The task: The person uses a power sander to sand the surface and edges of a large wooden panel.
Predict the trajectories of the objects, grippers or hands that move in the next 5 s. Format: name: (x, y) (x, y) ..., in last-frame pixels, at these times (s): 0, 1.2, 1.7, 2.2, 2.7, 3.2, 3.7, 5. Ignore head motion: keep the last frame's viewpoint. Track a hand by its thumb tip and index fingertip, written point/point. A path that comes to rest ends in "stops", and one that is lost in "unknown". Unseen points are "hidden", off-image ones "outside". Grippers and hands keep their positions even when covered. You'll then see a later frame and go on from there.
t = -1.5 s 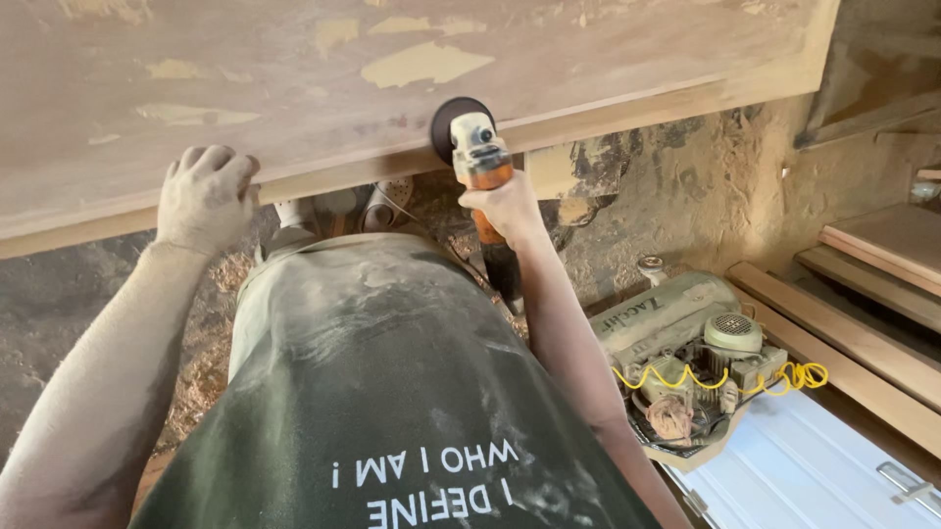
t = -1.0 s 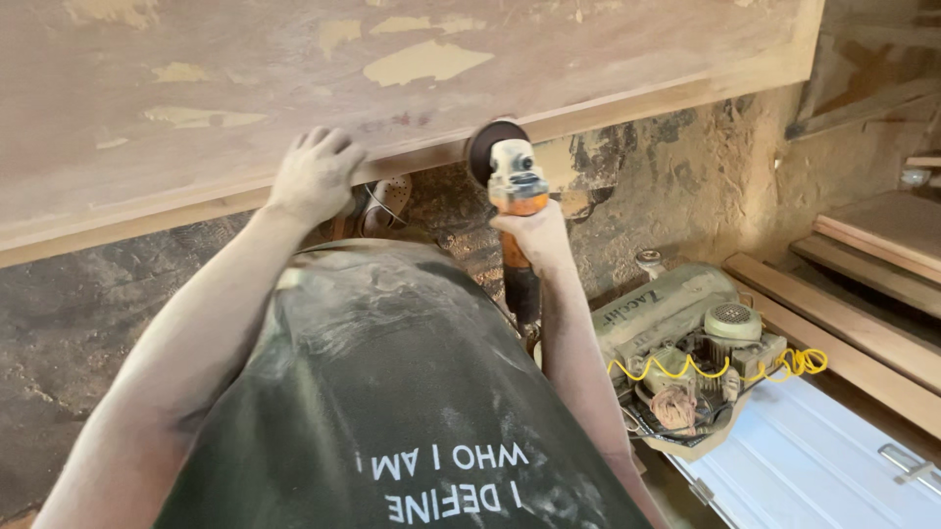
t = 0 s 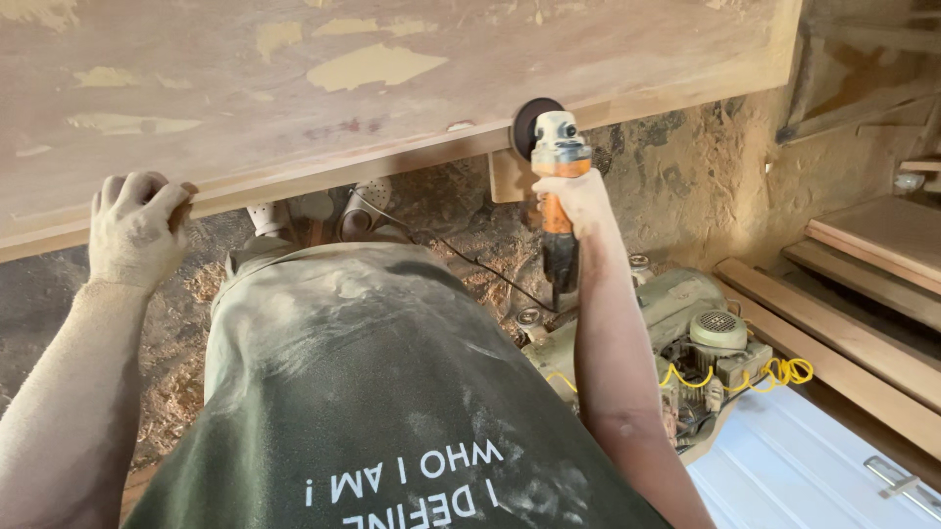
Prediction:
orange and black disc sander: (559, 176) (620, 193) (491, 254) (465, 243) (448, 235) (419, 299) (398, 343) (429, 305)
thin pale wooden strip: (331, 159) (275, 177) (75, 193) outside outside outside outside hidden
thin wooden strip with orange-brown streaks: hidden outside outside outside outside outside outside (162, 212)
left hand: (185, 208)/(188, 203) (131, 225)/(115, 206) (60, 222)/(66, 201) outside/(11, 201) outside outside outside (125, 225)/(112, 206)
right hand: (538, 188)/(542, 172) (609, 189)/(609, 181) (479, 246)/(489, 225) (456, 249)/(456, 236) (436, 237)/(442, 220) (401, 300)/(411, 276) (382, 343)/(402, 317) (413, 311)/(423, 281)

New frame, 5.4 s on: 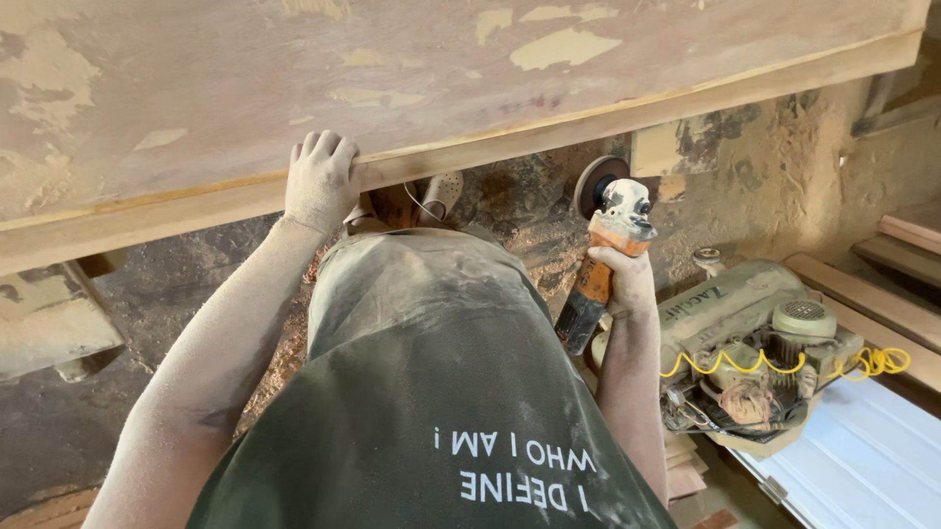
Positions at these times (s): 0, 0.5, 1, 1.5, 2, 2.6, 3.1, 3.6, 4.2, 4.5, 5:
orange and black disc sander: (612, 245) (595, 230) (471, 198) (540, 178) (705, 137) (699, 137) (641, 143) (569, 153) (520, 159) (604, 152) (734, 133)
thin wooden strip with orange-brown streaks: (426, 153) (413, 155) (395, 152) (466, 142) (543, 126) (542, 124) (484, 134) (423, 143) (444, 139) (502, 125) (541, 117)
left hand: (358, 168)/(353, 159) (357, 173)/(351, 173) (335, 176)/(320, 165) (351, 172)/(340, 172) (366, 180)/(358, 176) (365, 174)/(361, 170) (359, 170)/(349, 165) (337, 172)/(321, 167) (338, 170)/(327, 168) (349, 167)/(343, 170) (359, 166)/(353, 166)
right hand: (596, 251)/(601, 226) (577, 239)/(581, 216) (456, 224)/(461, 211) (522, 203)/(527, 189) (686, 148)/(688, 136) (679, 143)/(681, 129) (622, 150)/(625, 138) (547, 165)/(552, 152) (499, 178)/(500, 162) (584, 171)/(587, 155) (719, 130)/(717, 123)

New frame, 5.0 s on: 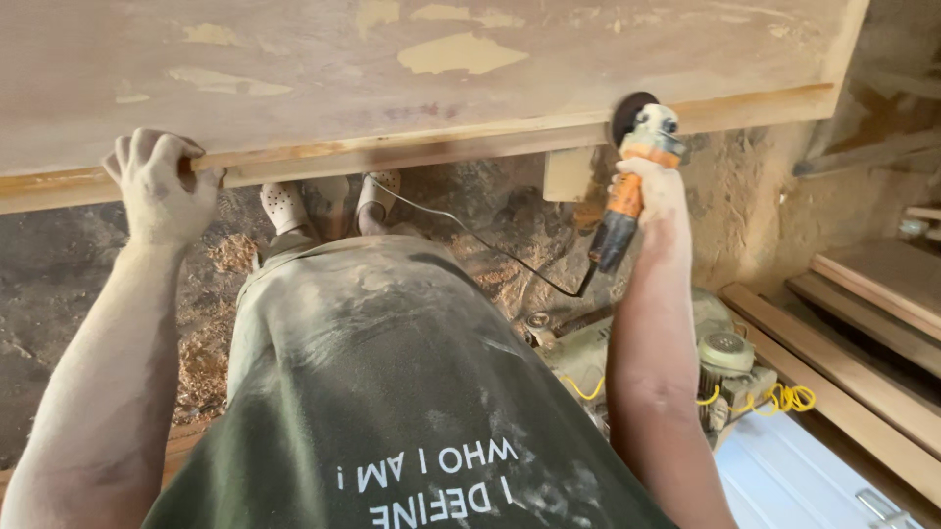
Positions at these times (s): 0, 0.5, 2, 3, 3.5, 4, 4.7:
orange and black disc sander: (641, 169) (609, 208) (561, 197) (515, 165) (412, 182) (544, 184) (674, 163)
thin wooden strip with orange-brown streaks: (390, 141) (359, 144) (309, 157) (293, 154) (241, 154) (307, 152) (345, 149)
left hand: (206, 171)/(196, 171) (371, 157)/(384, 134) (246, 177)/(237, 176) (237, 174)/(229, 174) (201, 173)/(193, 169) (209, 175)/(201, 176) (187, 180)/(179, 175)
right hand: (625, 164)/(627, 156) (591, 215)/(600, 188) (541, 206)/(547, 188) (490, 179)/(499, 163) (384, 200)/(394, 186) (522, 193)/(528, 179) (656, 163)/(658, 153)

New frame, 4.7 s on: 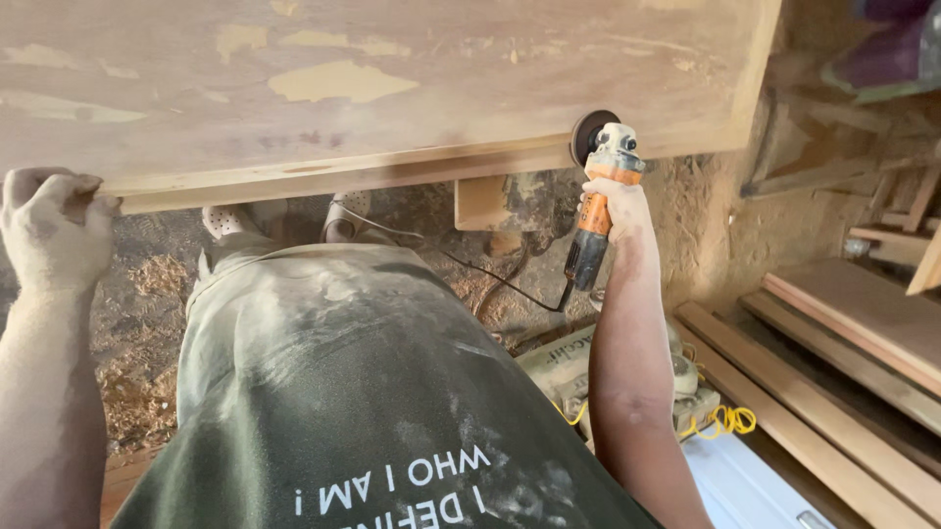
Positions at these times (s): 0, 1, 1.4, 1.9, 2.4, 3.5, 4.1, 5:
orange and black disc sander: (606, 184) (582, 177) (553, 184) (357, 217) (271, 249) (190, 217) (321, 196) (123, 202)
thin wooden strip with orange-brown streaks: (279, 172) (271, 164) (201, 177) (72, 182) (66, 174) (86, 165) (76, 178) outside
left hand: (100, 206)/(93, 201) (104, 196)/(96, 191) (127, 192)/(123, 194) (86, 188)/(77, 164) outside outside outside outside
right hand: (588, 183)/(591, 174) (564, 184)/(568, 169) (533, 188)/(536, 172) (335, 229)/(341, 212) (248, 266)/(259, 242) (170, 248)/(181, 221) (297, 204)/(308, 187) (98, 229)/(111, 204)

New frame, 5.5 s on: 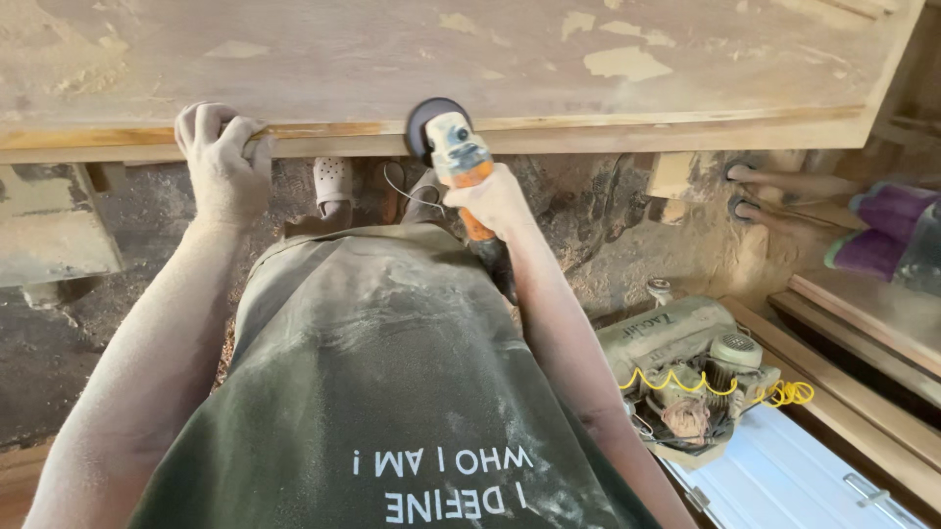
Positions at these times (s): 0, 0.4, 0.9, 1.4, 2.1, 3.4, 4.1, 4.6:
orange and black disc sander: (468, 179) (600, 181) (559, 206) (547, 207) (478, 194) (694, 192) (625, 184) (520, 181)
thin wooden strip with orange-brown streaks: (404, 128) (411, 129) (413, 137) (433, 138) (416, 141) (504, 150) (474, 145) (450, 144)
left hand: (263, 138)/(259, 141) (261, 144)/(255, 139) (352, 145)/(350, 130) (357, 146)/(362, 142) (364, 148)/(361, 144) (373, 165)/(369, 166) (362, 156)/(358, 161) (371, 152)/(366, 152)
right hand: (451, 203)/(453, 183) (581, 183)/(584, 171) (541, 216)/(547, 198) (525, 226)/(530, 207) (462, 219)/(467, 204) (680, 198)/(681, 187) (605, 190)/(607, 177) (501, 201)/(504, 187)

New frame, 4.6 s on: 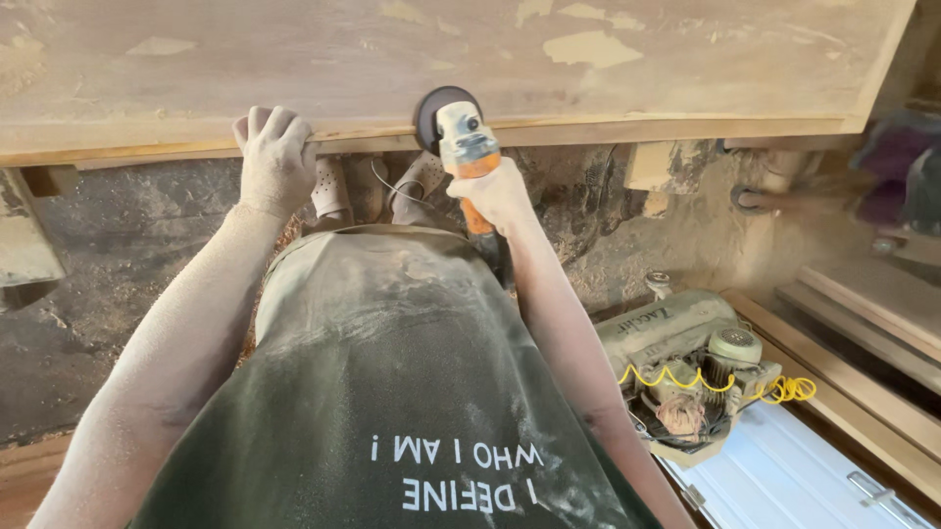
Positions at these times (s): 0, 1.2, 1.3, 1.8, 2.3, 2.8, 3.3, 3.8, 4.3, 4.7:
orange and black disc sander: (472, 169) (752, 170) (758, 173) (669, 196) (558, 172) (626, 188) (626, 200) (589, 179) (623, 171) (692, 179)
thin wooden strip with orange-brown streaks: (397, 132) (497, 127) (509, 126) (534, 121) (470, 132) (486, 127) (505, 114) (496, 120) (505, 122) (512, 122)
left hand: (312, 143)/(306, 143) (307, 145)/(306, 140) (362, 141)/(347, 127) (509, 121)/(516, 117) (416, 145)/(422, 136) (451, 138)/(451, 128) (457, 122)/(459, 111) (451, 130)/(450, 123) (449, 128)/(444, 123) (444, 130)/(437, 127)
right hand: (452, 190)/(456, 176) (742, 167)/(740, 159) (745, 171)/(742, 162) (649, 205)/(653, 191) (554, 198)/(555, 183) (606, 208)/(608, 192) (607, 222)/(608, 207) (577, 202)/(580, 192) (607, 189)/(610, 178) (676, 186)/(677, 173)

